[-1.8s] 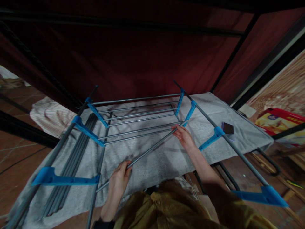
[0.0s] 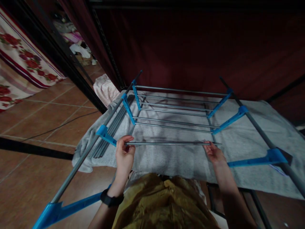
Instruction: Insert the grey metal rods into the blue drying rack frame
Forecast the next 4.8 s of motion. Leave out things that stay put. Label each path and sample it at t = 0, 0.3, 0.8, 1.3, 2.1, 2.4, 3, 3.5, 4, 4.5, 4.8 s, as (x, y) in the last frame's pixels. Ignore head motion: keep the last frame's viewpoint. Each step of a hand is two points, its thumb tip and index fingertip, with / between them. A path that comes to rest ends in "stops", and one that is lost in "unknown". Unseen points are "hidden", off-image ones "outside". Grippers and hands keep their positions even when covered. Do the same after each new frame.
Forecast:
grey metal rod: (173, 143) (172, 142) (169, 142) (165, 142) (153, 141) (153, 141) (150, 139) (142, 138) (138, 138) (131, 137) (127, 134)
left hand: (134, 145)/(132, 138) (134, 142)/(131, 137) (134, 139)/(134, 136) (129, 137)/(128, 138) (139, 137)/(134, 133) (142, 139)/(134, 131) (143, 138)/(136, 132) (145, 139)/(139, 134) (144, 139)/(141, 135) (138, 137)/(138, 132) (135, 135)/(137, 130)
right hand: (210, 144)/(211, 142) (210, 144)/(212, 142) (210, 145)/(212, 143) (209, 146)/(212, 144) (206, 148)/(208, 147) (206, 149)/(208, 147) (206, 149)/(208, 149) (203, 149)/(205, 147) (202, 151)/(203, 149) (199, 153)/(199, 150) (198, 154)/(197, 151)

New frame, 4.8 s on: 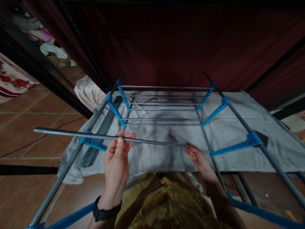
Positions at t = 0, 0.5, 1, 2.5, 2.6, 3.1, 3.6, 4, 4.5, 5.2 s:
grey metal rod: (116, 138) (107, 135) (103, 132) (98, 128) (97, 126) (97, 122) (96, 115) (97, 108) (99, 99) (115, 87)
left hand: (123, 138)/(125, 133) (117, 135)/(119, 128) (123, 135)/(123, 128) (135, 139)/(135, 132) (138, 140)/(137, 132) (145, 142)/(141, 134) (150, 144)/(146, 136) (155, 147)/(152, 140) (157, 151)/(154, 143) (158, 152)/(156, 144)
right hand: (190, 148)/(189, 145) (186, 153)/(185, 150) (184, 153)/(184, 156) (181, 157)/(180, 158) (180, 158)/(180, 158) (178, 162)/(178, 162) (176, 163)/(175, 163) (172, 163)/(171, 163) (169, 164)/(167, 164) (163, 170)/(162, 167)

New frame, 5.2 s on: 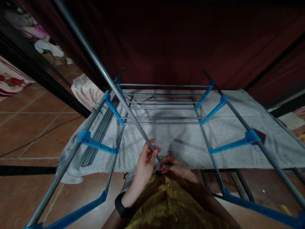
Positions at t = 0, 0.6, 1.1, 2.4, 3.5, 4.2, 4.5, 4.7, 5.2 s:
grey metal rod: (113, 85) (132, 85) (176, 87) (161, 145) (168, 141) (169, 141) (169, 141) (168, 141) (162, 138)
left hand: (157, 150)/(155, 142) (160, 153)/(158, 149) (151, 153)/(152, 150) (131, 161)/(137, 156) (139, 147)/(142, 143) (140, 148)/(142, 143) (140, 148)/(143, 143) (139, 147)/(142, 143) (138, 143)/(141, 139)
right hand: (162, 168)/(161, 166) (159, 167)/(158, 163) (169, 151)/(167, 150) (197, 129)/(197, 128) (198, 135)/(199, 135) stops

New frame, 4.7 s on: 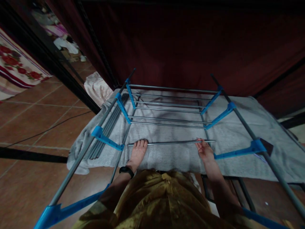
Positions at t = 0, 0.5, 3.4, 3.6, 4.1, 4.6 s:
grey metal rod: (171, 142) (166, 140) (165, 138) (165, 138) (166, 140) (169, 140)
left hand: (144, 146)/(147, 142) (143, 142)/(145, 138) (149, 140)/(153, 138) (149, 140)/(153, 138) (143, 142)/(147, 139) (141, 140)/(143, 139)
right hand: (202, 140)/(203, 142) (202, 139)/(203, 140) (224, 150)/(218, 151) (207, 142)/(207, 142) (206, 140)/(207, 141) (204, 138)/(205, 140)

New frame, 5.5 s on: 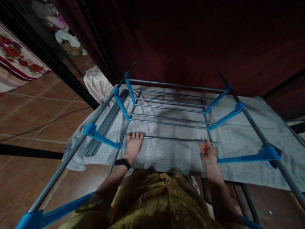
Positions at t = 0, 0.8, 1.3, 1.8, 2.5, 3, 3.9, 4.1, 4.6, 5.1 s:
left hand: (139, 139)/(143, 136) (135, 134)/(134, 131) (130, 136)/(131, 131) unknown

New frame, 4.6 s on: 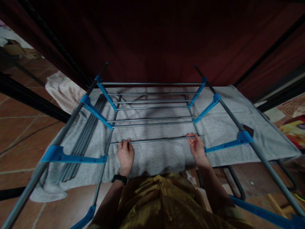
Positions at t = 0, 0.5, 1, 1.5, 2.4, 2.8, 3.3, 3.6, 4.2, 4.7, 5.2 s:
left hand: (130, 145)/(130, 141) (130, 145)/(130, 141) (130, 145)/(131, 141) (130, 146)/(131, 142) (138, 149)/(142, 145) (144, 149)/(143, 145) (141, 150)/(144, 147) (145, 149)/(144, 145) stops
right hand: (194, 134)/(194, 135) (193, 135)/(193, 135) (193, 136)/(194, 136) (192, 136)/(195, 136) (193, 137)/(194, 136) (193, 136)/(194, 136) (193, 136)/(194, 136) (193, 136)/(194, 135) (189, 136)/(190, 135) stops

